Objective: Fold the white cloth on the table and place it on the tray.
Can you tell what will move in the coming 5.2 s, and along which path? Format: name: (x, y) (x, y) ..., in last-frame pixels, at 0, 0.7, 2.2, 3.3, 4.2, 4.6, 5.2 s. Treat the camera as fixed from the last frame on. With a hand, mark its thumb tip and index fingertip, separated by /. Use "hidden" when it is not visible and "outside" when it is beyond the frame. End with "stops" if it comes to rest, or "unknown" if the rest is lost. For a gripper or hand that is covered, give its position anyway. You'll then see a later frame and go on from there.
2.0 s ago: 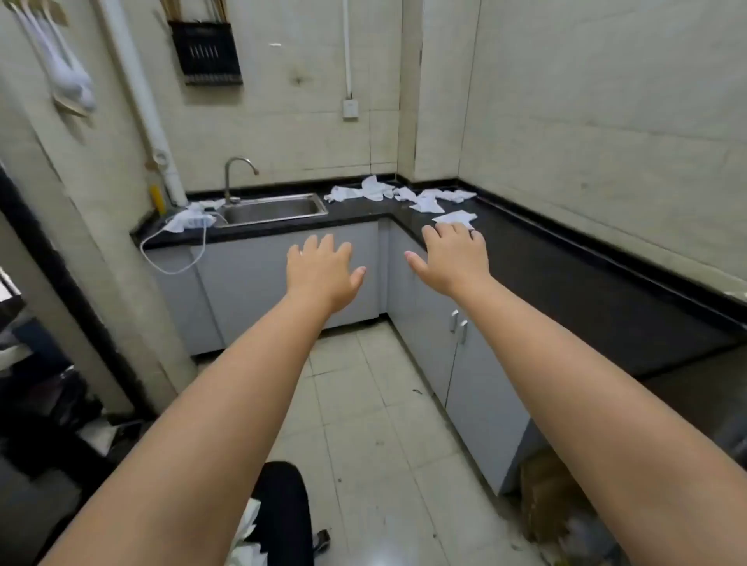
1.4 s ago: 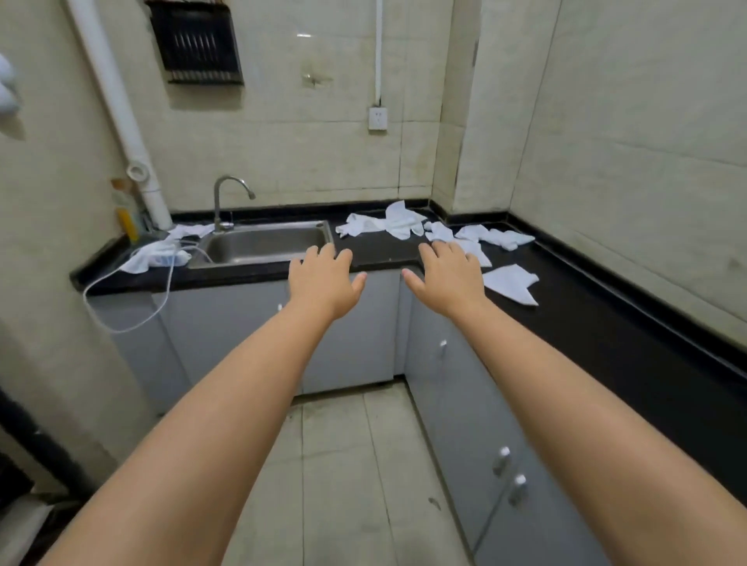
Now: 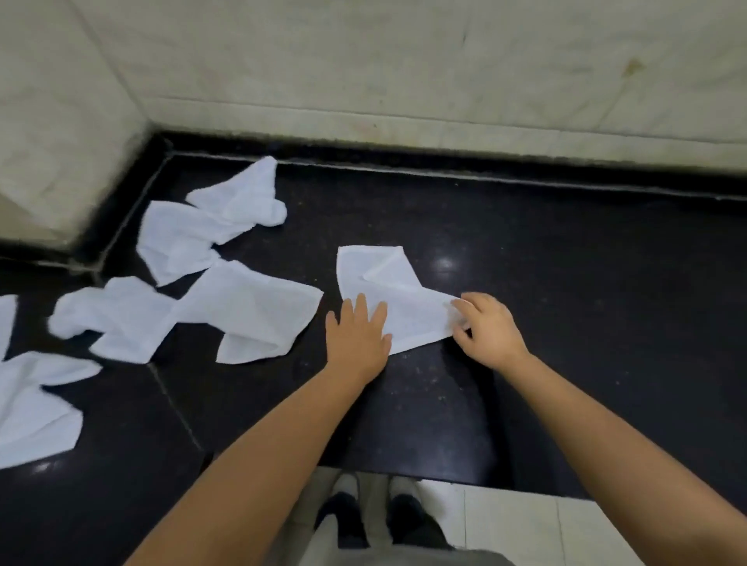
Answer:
white cloth: (391, 299) (380, 283) (427, 363) (419, 369) (421, 363) (421, 362) (376, 342)
left hand: (389, 329)/(381, 296) (343, 334)/(358, 312) (366, 309)/(367, 307) (351, 331)/(363, 322) (350, 379)/(347, 376) (391, 361)/(381, 323) (329, 339)/(321, 306)
right hand: (461, 337)/(459, 322) (482, 314)/(474, 306) (507, 347)/(497, 349) (494, 366)/(483, 355) (493, 396)/(501, 386) (492, 399)/(501, 401) (373, 344)/(370, 346)

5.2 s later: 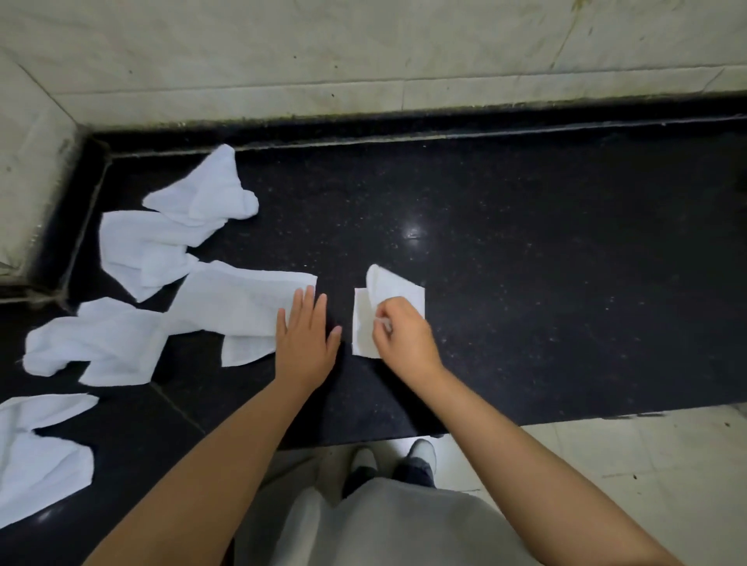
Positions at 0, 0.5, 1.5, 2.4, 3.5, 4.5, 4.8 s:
white cloth: (391, 313) (385, 319) (491, 318) outside outside outside outside
left hand: (336, 321)/(320, 290) (310, 358)/(304, 337) (449, 318)/(454, 313) outside outside outside outside
right hand: (383, 317)/(381, 320) (368, 356)/(363, 329) (521, 335)/(508, 315) outside outside outside outside

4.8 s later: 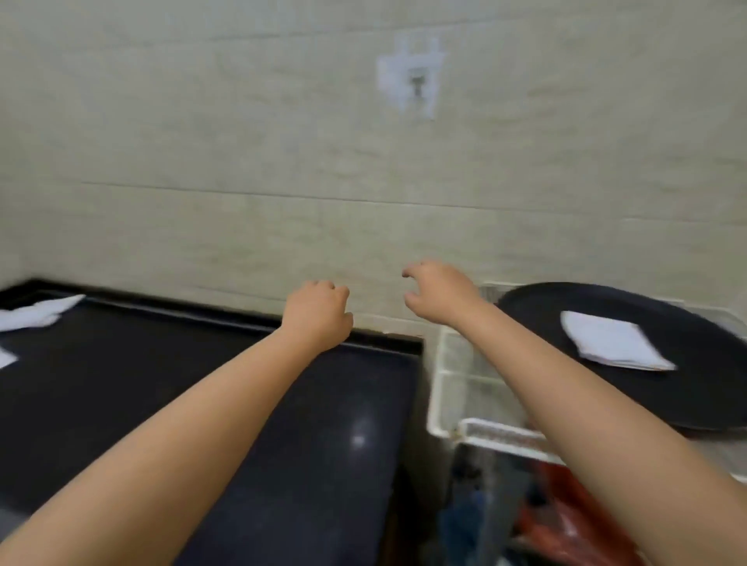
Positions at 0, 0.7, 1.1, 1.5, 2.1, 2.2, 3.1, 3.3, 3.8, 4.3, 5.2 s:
white cloth: outside outside outside outside outside outside (20, 295) (22, 302) outside (24, 405) (29, 363)
left hand: (350, 304)/(343, 290) outside outside outside outside outside outside outside outside (31, 366)/(42, 371) outside
right hand: (412, 289)/(404, 272) outside outside outside outside outside (44, 269)/(54, 273) (31, 301)/(45, 307) (16, 402)/(12, 409) (66, 395)/(66, 402) (39, 388)/(38, 390)

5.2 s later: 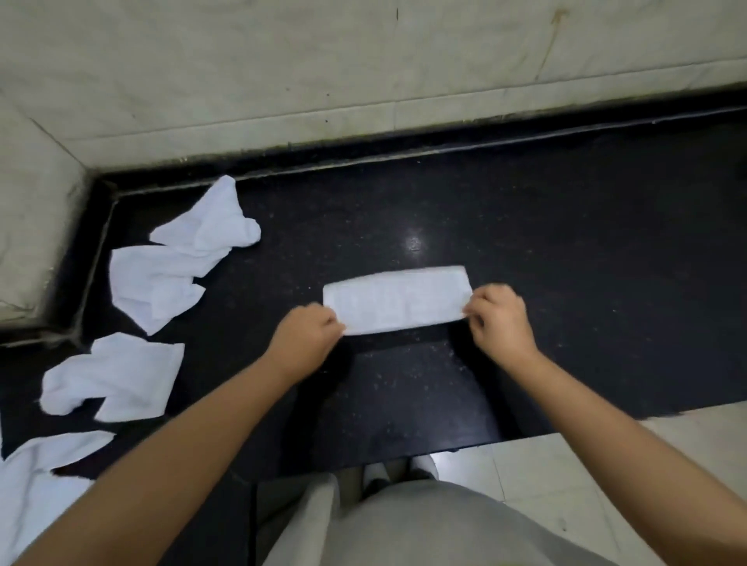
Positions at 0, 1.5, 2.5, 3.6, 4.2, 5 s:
white cloth: (398, 300) (348, 316) (360, 326) outside outside outside
left hand: (336, 332)/(323, 343) (290, 348)/(271, 326) (370, 392)/(358, 369) outside outside outside
right hand: (480, 319)/(471, 323) (353, 328)/(357, 337) (412, 370)/(400, 362) outside outside outside

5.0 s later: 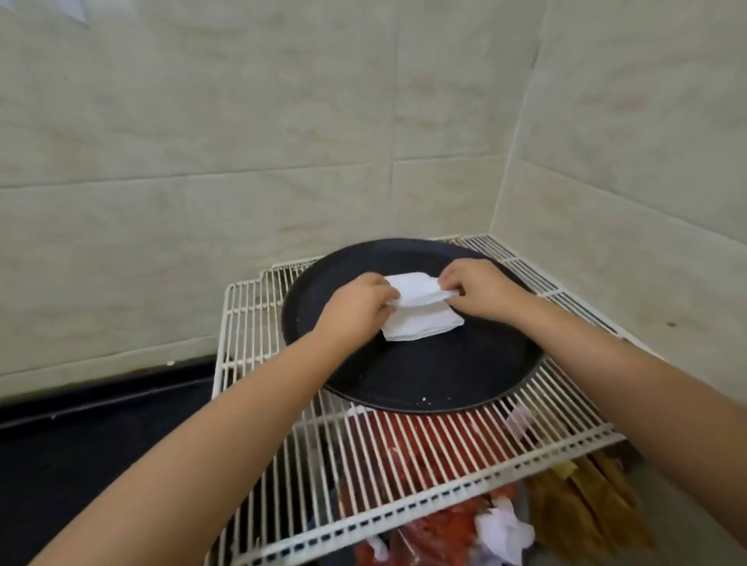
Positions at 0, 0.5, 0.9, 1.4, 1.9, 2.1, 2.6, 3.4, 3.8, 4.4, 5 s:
white cloth: (417, 291) (415, 299) (395, 320) hidden hidden hidden hidden hidden hidden hidden hidden
left hand: (392, 303)/(397, 290) (389, 321)/(387, 287) (56, 420)/(44, 393) unknown
right hand: (455, 296)/(451, 295) (445, 319)/(439, 309) (188, 365)/(183, 338) unknown

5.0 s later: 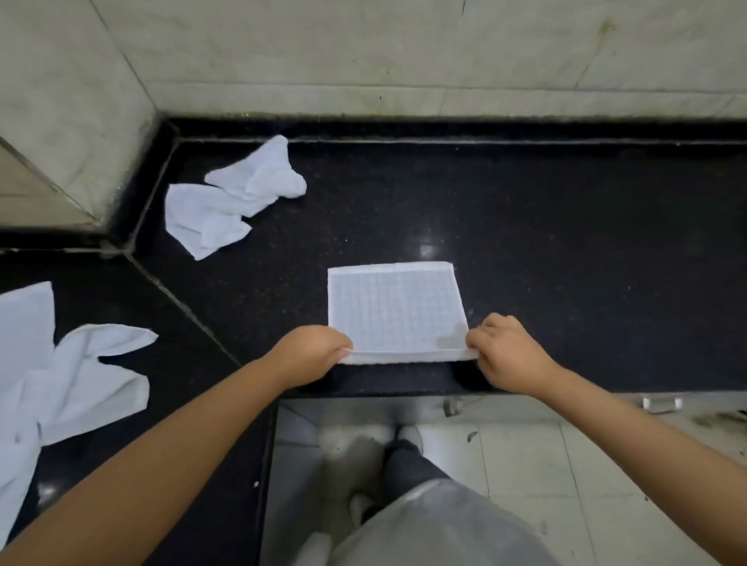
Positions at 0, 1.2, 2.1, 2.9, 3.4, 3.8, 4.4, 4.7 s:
white cloth: (397, 313) (396, 297) (403, 279) (399, 277) (366, 283) stops
left hand: (349, 340)/(337, 352) (337, 265)/(334, 264) (363, 283)/(344, 256) (362, 284)/(341, 255) (290, 306)/(278, 297) (320, 314)/(322, 308) (345, 269)/(354, 251) (329, 260)/(340, 254)
right hand: (492, 353)/(480, 357) (461, 263)/(451, 269) (460, 288)/(473, 290) (459, 285)/(457, 281) (350, 311)/(345, 298) (387, 312)/(373, 299) (395, 321)/(386, 313) (357, 318)/(356, 315)

